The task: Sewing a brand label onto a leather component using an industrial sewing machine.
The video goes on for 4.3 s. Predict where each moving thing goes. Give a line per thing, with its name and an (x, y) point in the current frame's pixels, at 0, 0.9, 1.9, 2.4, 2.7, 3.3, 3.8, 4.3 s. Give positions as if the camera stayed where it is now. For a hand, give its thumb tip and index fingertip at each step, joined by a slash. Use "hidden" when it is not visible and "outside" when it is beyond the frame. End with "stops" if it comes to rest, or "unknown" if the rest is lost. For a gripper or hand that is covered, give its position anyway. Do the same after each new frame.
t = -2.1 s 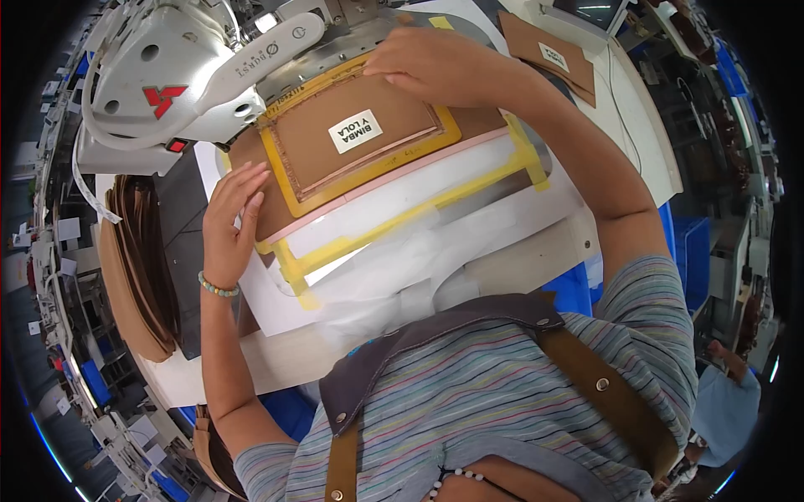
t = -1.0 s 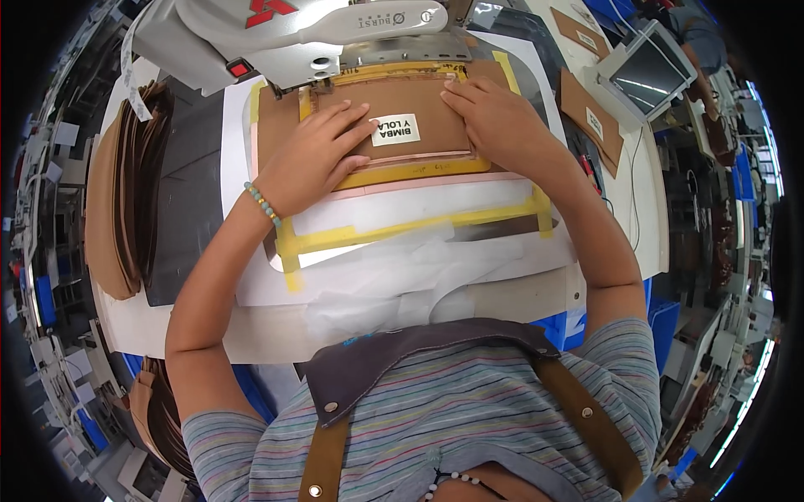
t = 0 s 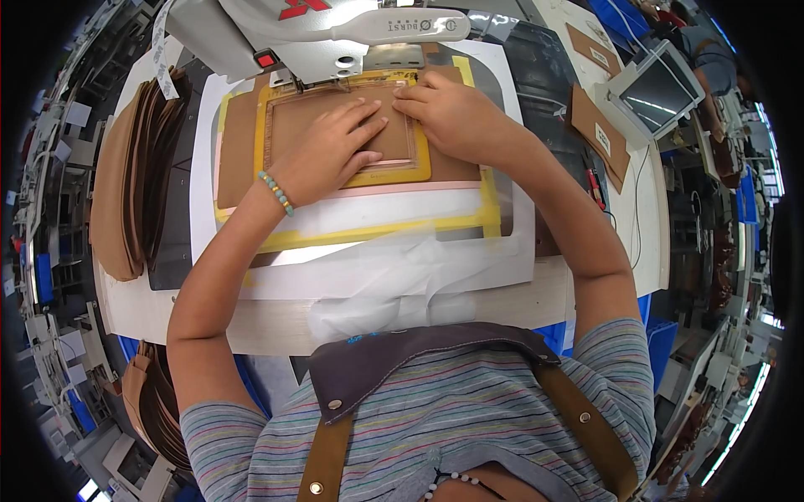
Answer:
brown leather panel with white brand label: (344, 131) (299, 138) (295, 139) (297, 121) (295, 105) (298, 87) (288, 88) (305, 93)
left hand: (372, 156)/(385, 119) (324, 151)/(333, 119) (319, 184)/(340, 153) (325, 169)/(341, 139) (328, 148)/(339, 117) (324, 115)/(330, 97) (219, 115)/(223, 95) (222, 118)/(230, 95)
right hand: (424, 118)/(400, 103) (443, 124)/(414, 109) (384, 177)/(353, 162) (416, 120)/(398, 106) (421, 112)/(407, 101) (420, 112)/(408, 102) (474, 214)/(457, 194) (423, 288)/(398, 269)

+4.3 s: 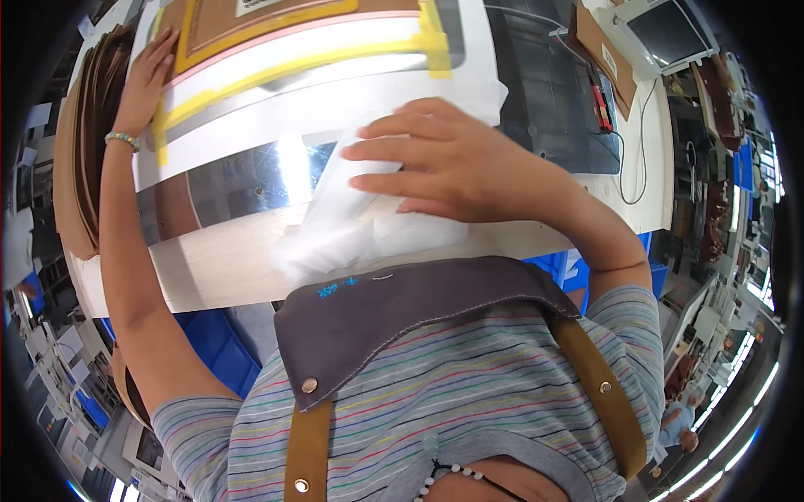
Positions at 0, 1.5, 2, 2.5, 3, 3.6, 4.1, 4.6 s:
brown leather panel with white brand label: (261, 13) (211, 24) (45, 293) (124, 377) (120, 361) hidden hidden hidden
white translucent strip: hidden hidden hidden hidden hidden (398, 36) (411, 69) (386, 44)
left hand: (169, 56)/(177, 31) (128, 43)/(127, 52) (42, 386)/(40, 389) (168, 442)/(163, 443) (127, 395)/(122, 392) (113, 309)/(87, 288) (387, 87)/(412, 21) (309, 75)/(304, 23)
right hand: (405, 209)/(372, 185) (452, 31)/(452, 19) (472, 26)/(466, 18) (471, 25)/(466, 20) (470, 25)/(466, 17) (455, 24)/(452, 19) (469, 53)/(460, 44) (500, 19)/(502, 2)

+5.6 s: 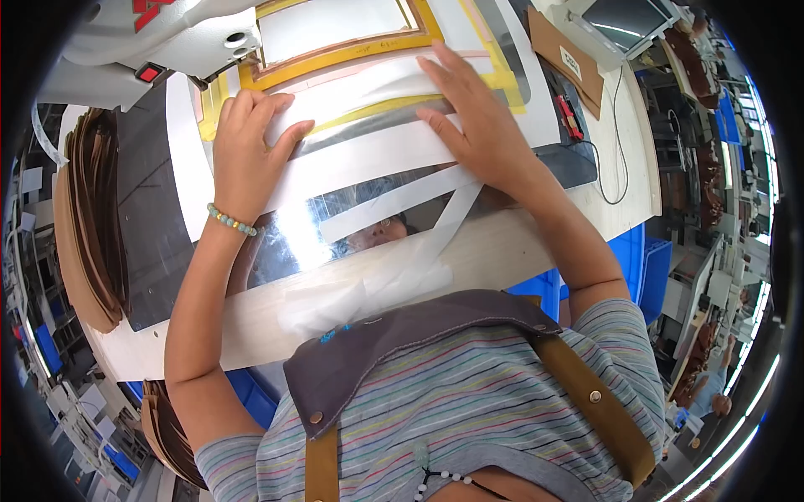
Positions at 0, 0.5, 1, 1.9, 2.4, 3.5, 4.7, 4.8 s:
white translucent strip: (389, 202) (389, 202) (389, 202) (447, 159) (434, 152) (399, 59) (361, 120) (357, 126)
white translucent strip: (446, 226) (446, 226) (446, 226) (440, 224) (432, 181) (390, 132) (362, 184) (370, 156)
left hand: (306, 129)/(283, 100) (270, 128)/(262, 99) (274, 147)/(272, 106) (452, 178)/(469, 114) (417, 172)/(436, 125) (377, 69)/(393, 83) (376, 101)/(393, 87) (383, 105)/(394, 94)
right hand: (424, 116)/(424, 65) (438, 125)/(419, 89) (464, 116)/(441, 75) (491, 155)/(493, 144) (474, 163)/(478, 142) (564, 125)/(555, 110) (439, 94)/(431, 84) (394, 93)/(401, 104)

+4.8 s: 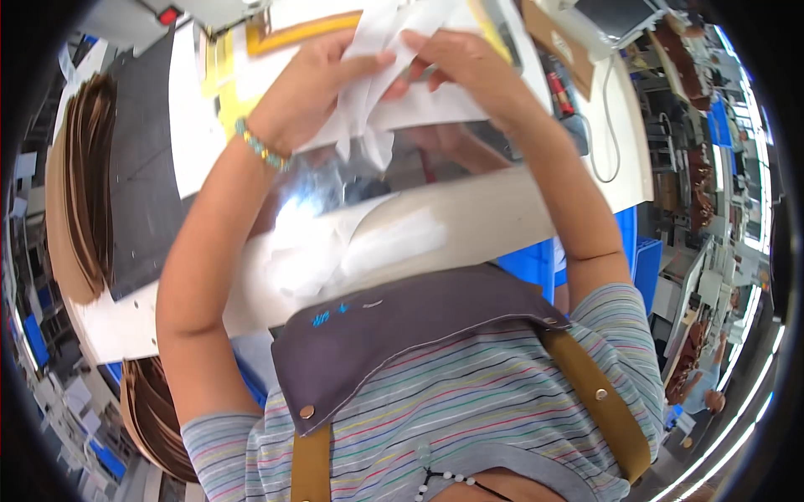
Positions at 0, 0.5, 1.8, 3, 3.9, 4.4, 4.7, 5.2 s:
white translucent strip: (364, 75) (379, 69) (385, 82) (356, 62) hidden hidden hidden hidden
white translucent strip: (377, 94) (402, 84) (379, 104) (360, 69) hidden hidden hidden hidden
bunch of white translucent strips: (352, 255) (352, 255) (352, 255) (352, 255) (375, 252) (415, 216) (406, 135) (350, 56)
white translucent strip: hidden hidden hidden hidden hidden hidden (317, 226) (261, 134)
left hand: (391, 55)/(401, 52) (376, 29)/(417, 41) (433, 66)/(439, 79) (292, 86)/(284, 45) (337, 240)/(332, 231) (426, 219)/(430, 162) (359, 185)/(368, 162) (260, 79)/(262, 59)
right hand: (402, 47)/(407, 63) (404, 32)/(407, 35) outside (420, 61)/(419, 37) (422, 254)/(424, 231) (453, 200)/(447, 175) (494, 77)/(483, 55) (427, 43)/(424, 31)

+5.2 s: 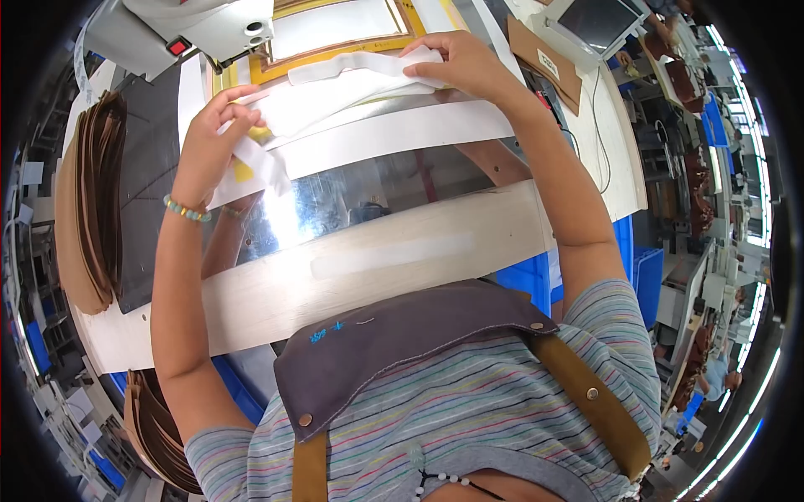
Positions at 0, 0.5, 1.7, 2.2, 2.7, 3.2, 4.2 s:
bunch of white translucent strips: (339, 88) (350, 84) (355, 111) (364, 113) stops
white translucent strip: (261, 163) (324, 185) (397, 203) (397, 203) (401, 234) (327, 219) (307, 230)
white translucent strip: (392, 254) (392, 254) (392, 254) (393, 249) (355, 248) (341, 112) (317, 136)
left hand: (258, 113)/(259, 93) (323, 133)/(338, 117) (273, 136)/(276, 100) (329, 182)/(343, 143) (327, 237)/(359, 235) (350, 193)/(377, 112) (317, 146)/(317, 134)
right hand: (409, 70)/(406, 59) (389, 67)/(392, 52) (426, 107)/(422, 85) (440, 254)/(441, 237) (461, 245)/(463, 243) (403, 95)/(385, 80) (562, 4)/(565, 6)

